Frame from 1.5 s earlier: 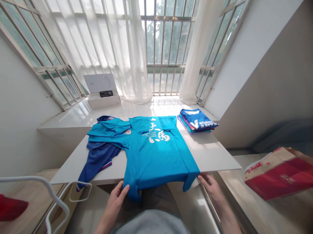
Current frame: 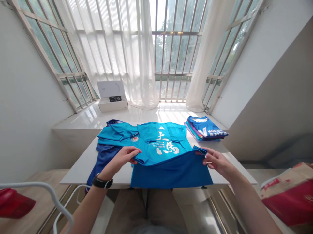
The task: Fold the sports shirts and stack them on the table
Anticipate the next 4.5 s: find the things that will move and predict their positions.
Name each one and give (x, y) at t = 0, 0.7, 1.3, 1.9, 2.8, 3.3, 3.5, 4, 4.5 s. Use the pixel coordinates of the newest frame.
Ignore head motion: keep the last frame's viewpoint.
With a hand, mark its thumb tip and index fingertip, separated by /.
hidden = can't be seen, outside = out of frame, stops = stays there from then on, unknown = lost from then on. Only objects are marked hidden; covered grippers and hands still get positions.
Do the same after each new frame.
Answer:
turquoise shirt with white print: (166, 155) (167, 155) (167, 155) (168, 157) (165, 154) (168, 161) (168, 164) (172, 153) (170, 151)
left hand: (141, 152)/(142, 154) (144, 149)/(147, 146) (144, 138)/(144, 141) (144, 141)/(143, 142) (152, 172)/(155, 155) (137, 184)/(152, 175) (133, 187)/(149, 181) (147, 136)/(146, 137) (150, 134)/(147, 135)
right hand: (204, 155)/(197, 150) (189, 146)/(190, 145) (186, 140)/(188, 144) (185, 141)/(188, 143) (184, 168)/(184, 155) (207, 195)/(196, 179) unknown

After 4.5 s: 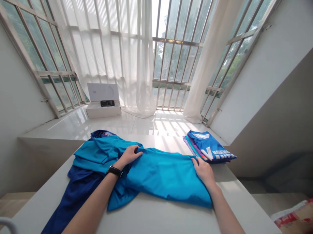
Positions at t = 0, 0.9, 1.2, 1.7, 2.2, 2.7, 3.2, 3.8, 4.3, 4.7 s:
turquoise shirt with white print: (167, 174) (165, 170) (163, 171) (162, 163) (165, 164) (167, 167) (167, 162) (163, 163) stops
turquoise shirt with round badge: (103, 157) (103, 157) (103, 157) (103, 157) (103, 157) (108, 165) (106, 166) (110, 166) (106, 169) (107, 166)
left hand: (143, 152)/(140, 153) (138, 147)/(139, 144) (144, 152)/(146, 149) (145, 156)/(144, 156) (156, 169)/(150, 170) (146, 156)/(145, 156) (136, 175)/(136, 172) (157, 176)/(159, 165) (137, 187)/(131, 191) (145, 194)/(147, 178)
right hand: (193, 159)/(194, 162) (194, 157)/(194, 156) (182, 169)/(185, 161) (170, 167)/(169, 159) (173, 150)/(169, 146) (165, 164)/(168, 154) (162, 157)/(165, 147) (160, 159)/(161, 149) stops

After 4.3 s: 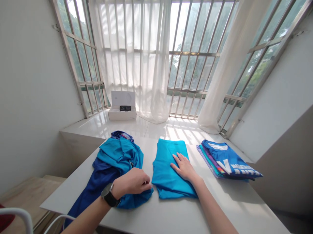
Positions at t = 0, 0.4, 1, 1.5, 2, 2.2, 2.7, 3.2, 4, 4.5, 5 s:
turquoise shirt with white print: (173, 168) (174, 168) (173, 168) (171, 166) (173, 167) (172, 167) (172, 165) (174, 166) (173, 163) stops
left hand: (149, 185)/(144, 188) (157, 193)/(159, 178) (167, 184)/(166, 179) (157, 194)/(162, 185) (155, 180)/(159, 180) (159, 170)/(161, 170) (172, 196)/(169, 188) (165, 199)/(165, 196) (165, 174)/(163, 176) (168, 181)/(167, 175) (161, 176)/(168, 160)
right hand: (171, 164)/(173, 155) (172, 164)/(173, 155) (172, 164)/(173, 157) (173, 172)/(174, 177) (173, 172)/(174, 176) (172, 175)/(172, 177) (173, 171)/(177, 178) (178, 163)/(184, 169) (177, 165)/(177, 164) (173, 172)/(172, 169) (173, 184)/(166, 180)

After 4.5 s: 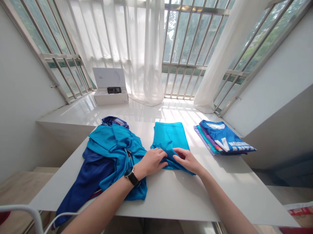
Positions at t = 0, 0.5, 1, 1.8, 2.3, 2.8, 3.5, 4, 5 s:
turquoise shirt with white print: (171, 146) (173, 145) (172, 145) (172, 146) (173, 147) (171, 146) (181, 154) (176, 158) (183, 158)
left hand: (168, 164)/(166, 159) (161, 160)/(167, 144) (162, 158)/(163, 155) (159, 165)/(163, 166) (167, 160)/(165, 161) (171, 174)/(175, 160) (172, 168)/(169, 168) (164, 157)/(159, 155) (148, 147)/(154, 140)
right hand: (173, 155)/(171, 152) (173, 167)/(166, 164) (179, 162)/(174, 162) (192, 169)/(185, 168) (183, 158)/(188, 165) (176, 164)/(172, 151) (171, 181)/(178, 167) (171, 157)/(171, 153) (189, 177)/(191, 174)

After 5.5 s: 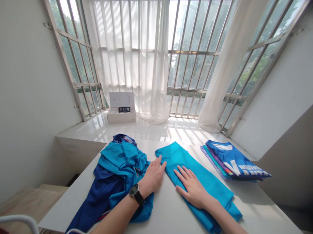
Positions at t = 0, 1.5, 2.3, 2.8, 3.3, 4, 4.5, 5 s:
turquoise shirt with white print: (193, 181) (179, 177) stops
left hand: (160, 176)/(166, 162) (187, 219)/(185, 187) (177, 208)/(177, 205) (177, 189)/(177, 191) (181, 208)/(180, 199) (173, 198)/(178, 199) (172, 194)/(178, 208) (187, 228)/(186, 210)
right hand: (175, 186)/(173, 170) (191, 202)/(187, 188) (201, 206)/(198, 195) (207, 200)/(202, 192) (203, 205)/(200, 205) (206, 205)/(203, 205) (193, 216)/(191, 211) (196, 214)/(192, 203)

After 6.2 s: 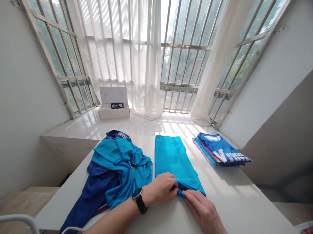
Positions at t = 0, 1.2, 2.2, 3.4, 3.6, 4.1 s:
left hand: (177, 190)/(177, 191) (179, 193)/(183, 186) (173, 208)/(174, 200) (161, 194)/(160, 193) stops
right hand: (189, 199)/(181, 193) (193, 192)/(190, 181) (198, 201)/(192, 197) (165, 192)/(163, 195) (166, 189)/(163, 192) (165, 193)/(164, 191)

